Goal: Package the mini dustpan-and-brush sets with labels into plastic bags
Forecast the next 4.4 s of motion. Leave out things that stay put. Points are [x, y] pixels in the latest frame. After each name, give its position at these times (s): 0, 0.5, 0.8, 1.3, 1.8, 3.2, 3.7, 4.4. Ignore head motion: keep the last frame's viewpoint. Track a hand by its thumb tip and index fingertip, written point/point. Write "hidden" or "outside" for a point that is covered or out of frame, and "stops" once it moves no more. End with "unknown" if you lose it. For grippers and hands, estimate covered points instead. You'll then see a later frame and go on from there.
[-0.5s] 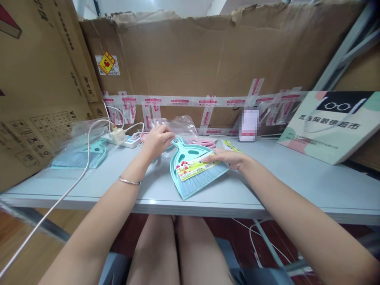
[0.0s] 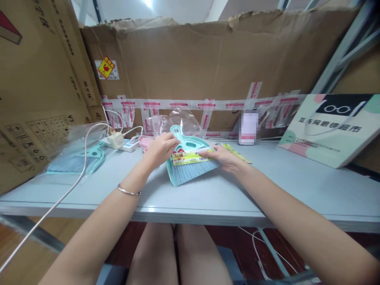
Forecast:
teal dustpan-and-brush set with label: [189, 156] [190, 149] [193, 143] [181, 137] [189, 146] [191, 133] [194, 141] [189, 145]
clear plastic bag: [176, 127] [183, 126] [190, 125] [181, 125] [190, 133] [192, 121] [192, 131] [189, 137]
left hand: [176, 143]/[181, 146] [181, 146]/[183, 140] [185, 143]/[176, 135] [174, 139]/[173, 138] [180, 145]/[179, 145] [174, 145]/[179, 139] [173, 141]/[166, 150] [175, 146]/[175, 150]
right hand: [198, 154]/[197, 149] [199, 147]/[202, 145] [202, 141]/[206, 140] [199, 143]/[202, 147] [199, 149]/[200, 145] [198, 137]/[199, 134] [201, 141]/[199, 141] [199, 144]/[194, 146]

